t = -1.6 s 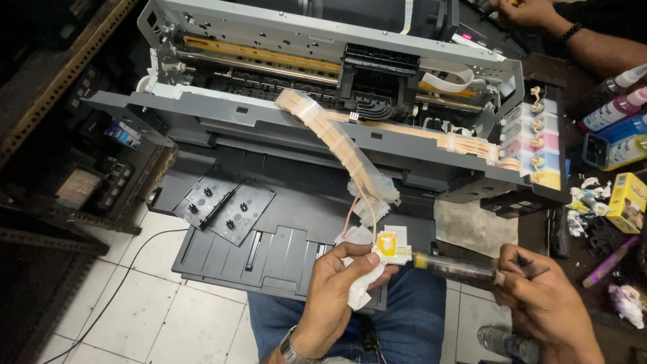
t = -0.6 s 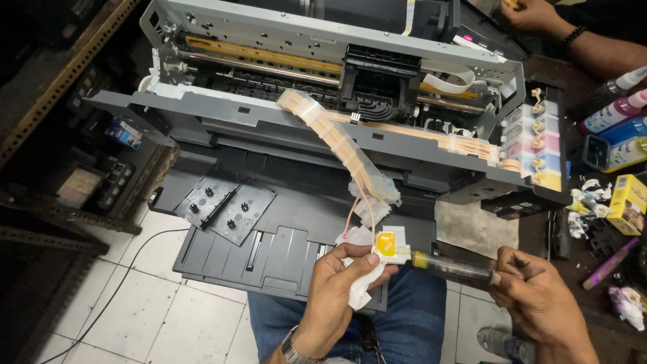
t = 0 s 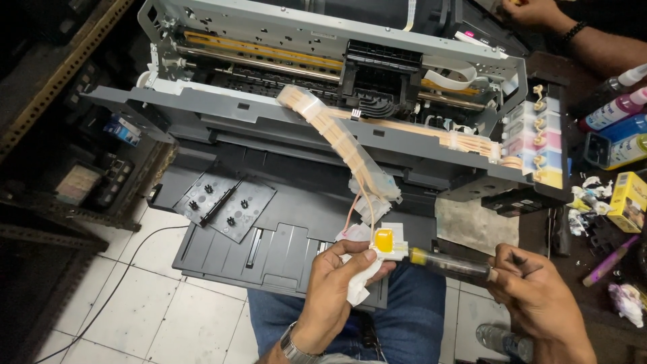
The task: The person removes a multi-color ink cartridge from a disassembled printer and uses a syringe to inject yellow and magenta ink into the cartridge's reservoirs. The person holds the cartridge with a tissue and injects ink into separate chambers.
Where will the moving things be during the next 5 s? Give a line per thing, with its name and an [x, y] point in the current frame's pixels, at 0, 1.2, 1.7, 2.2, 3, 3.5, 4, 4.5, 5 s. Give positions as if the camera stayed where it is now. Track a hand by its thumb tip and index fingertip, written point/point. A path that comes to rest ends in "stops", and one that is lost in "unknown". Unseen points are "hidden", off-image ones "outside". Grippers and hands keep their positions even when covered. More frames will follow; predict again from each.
white ink cartridge with yellow chamber: [387, 242] [384, 239] [382, 240] [382, 239] [383, 239] [382, 242] [381, 243] [381, 241] [374, 234]
ink-stained plastic syringe: [453, 265] [451, 263] [449, 265] [449, 265] [449, 263] [448, 262] [449, 266] [450, 262] [479, 251]
crumpled white tissue: [359, 285] [354, 283] [353, 283] [353, 281] [353, 282] [352, 282] [351, 282] [351, 280] [345, 273]
left hand: [374, 252]/[370, 250] [369, 250]/[367, 243] [369, 250]/[366, 244] [369, 250]/[366, 243] [368, 249]/[365, 239] [369, 251]/[366, 240] [368, 252]/[367, 243] [368, 250]/[365, 240] [362, 243]/[358, 232]
right hand: [485, 271]/[518, 279] [492, 270]/[520, 275] [489, 276]/[520, 284] [488, 277]/[518, 285] [473, 283]/[481, 249] [477, 261]/[468, 279] [470, 286]/[471, 264] [476, 266]/[466, 258] [507, 262]/[500, 249]

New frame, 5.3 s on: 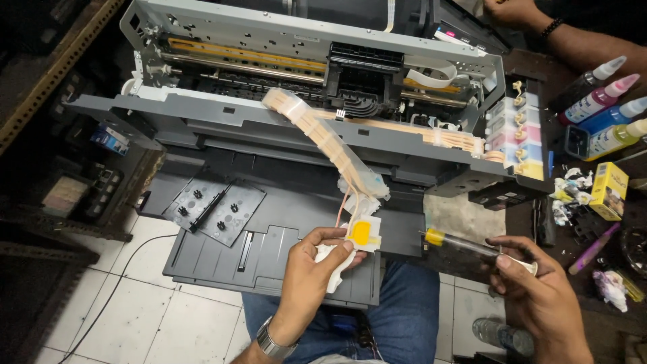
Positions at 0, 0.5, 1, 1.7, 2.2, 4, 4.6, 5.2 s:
ink-stained plastic syringe: [469, 248] [492, 245] outside hidden hidden [540, 249] [381, 283] [390, 278]
crumpled white tissue: [337, 275] [339, 273] [341, 277] [341, 273] [341, 273] [351, 268] [347, 272] [350, 278]
right hand: [498, 261]/[492, 243] [537, 247]/[519, 230] outside outside outside [592, 271]/[583, 241] [396, 304]/[411, 299] [411, 294]/[430, 284]

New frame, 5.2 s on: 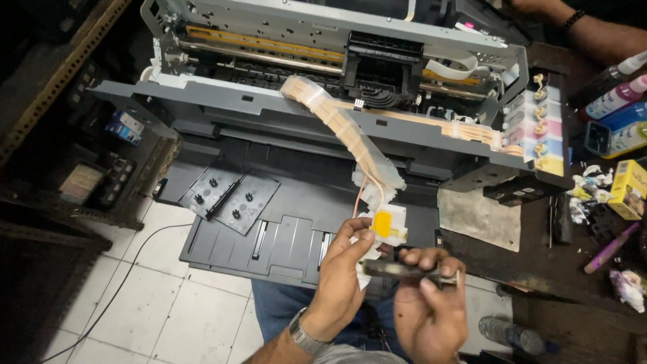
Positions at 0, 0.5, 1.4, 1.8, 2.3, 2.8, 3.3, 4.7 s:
white ink cartridge with yellow chamber: [387, 225] [381, 220] [389, 223] [386, 223] [370, 218] [371, 217] [373, 216] [376, 227]
ink-stained plastic syringe: [404, 272] [474, 255] [452, 245] [444, 243] [437, 241] [415, 249] [414, 252] [413, 255]
crumpled white tissue: [363, 271] [361, 260] [353, 249] [350, 249] hidden hidden hidden [340, 248]
left hand: [371, 232]/[371, 223] [366, 229]/[367, 219] [373, 230]/[377, 209] [372, 231]/[373, 209] [348, 214]/[364, 201] [349, 209]/[372, 196] [351, 206]/[367, 189] [372, 253]/[359, 229]
right hand: [426, 288]/[445, 279] [500, 268]/[527, 251] [478, 256]/[499, 236] [470, 255]/[481, 233] [459, 234]/[466, 226] [394, 220]/[392, 216] [393, 219]/[390, 215] [395, 210]/[387, 219]

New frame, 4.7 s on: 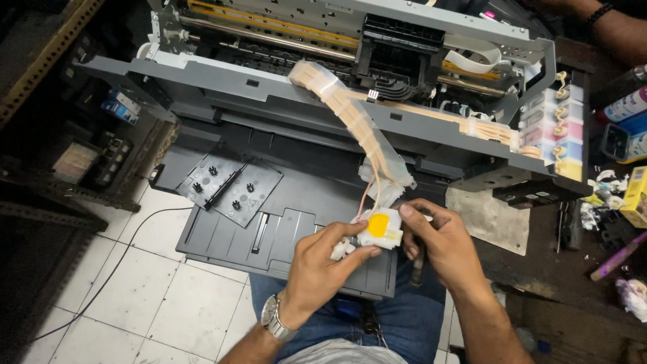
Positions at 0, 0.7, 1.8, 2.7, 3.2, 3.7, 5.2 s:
ink-stained plastic syringe: [420, 258] [419, 257] [457, 227] [453, 234] [450, 223] [446, 217] [444, 207]
left hand: [377, 255]/[364, 229] [375, 236]/[372, 217] [376, 240]/[369, 218] [379, 246]/[377, 222] [376, 242]/[372, 221] [375, 239]/[372, 218] [375, 233]/[370, 209]
right hand: [403, 210]/[393, 218] [402, 205]/[394, 209] [513, 229]/[509, 214] [509, 214]/[495, 195] [519, 223]/[494, 207] [506, 211]/[494, 192] [487, 192]/[476, 194]

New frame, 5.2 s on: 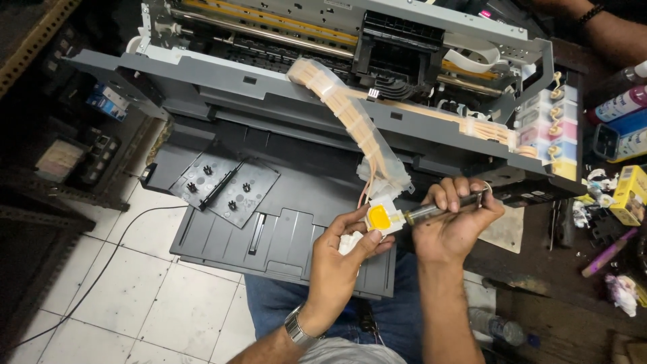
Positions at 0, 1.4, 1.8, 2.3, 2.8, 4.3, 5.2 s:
white ink cartridge with yellow chamber: [383, 217] [383, 218] [384, 218] [381, 217] [383, 219] [369, 220] [372, 210]
ink-stained plastic syringe: [445, 206] [446, 217] [446, 217] [446, 214] [451, 212] hidden outside
crumpled white tissue: [350, 244] [350, 243] [350, 243] [347, 244] [349, 245] [337, 251] [338, 241]
left hand: [377, 233]/[371, 209] [375, 232]/[373, 206] [375, 233]/[373, 206] [373, 233]/[371, 205] [374, 234]/[371, 207] [360, 231]/[355, 204] [362, 221]/[358, 196]
right hand: [488, 191]/[477, 193] [502, 211]/[475, 217] [502, 210]/[475, 216] [462, 221]/[468, 174] [469, 210]/[468, 171] unknown

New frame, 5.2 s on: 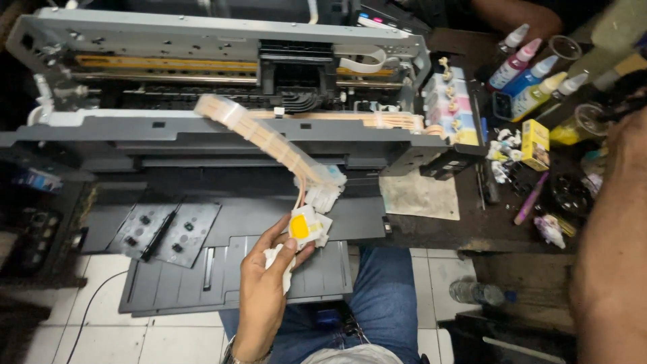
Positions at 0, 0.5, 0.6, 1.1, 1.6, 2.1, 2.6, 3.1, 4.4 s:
white ink cartridge with yellow chamber: [304, 225] [302, 232] [300, 232] [296, 223] [288, 223] [294, 228] [298, 228] [292, 227] [303, 231]
ink-stained plastic syringe: [625, 109] [545, 155] [524, 167] [368, 256] [302, 280] [429, 214] [425, 204] [420, 207] [420, 207]
crumpled white tissue: [278, 264] [270, 258] [269, 260] [280, 268] [280, 267] [281, 271] [286, 271] [280, 270] [335, 232]
left hand: [294, 240]/[290, 215] [286, 241]/[285, 220] [283, 241]/[283, 220] [283, 239]/[284, 218] [277, 239]/[280, 218] [281, 240]/[284, 219] [288, 240]/[289, 217] [281, 240]/[282, 218] [290, 241]/[292, 216]

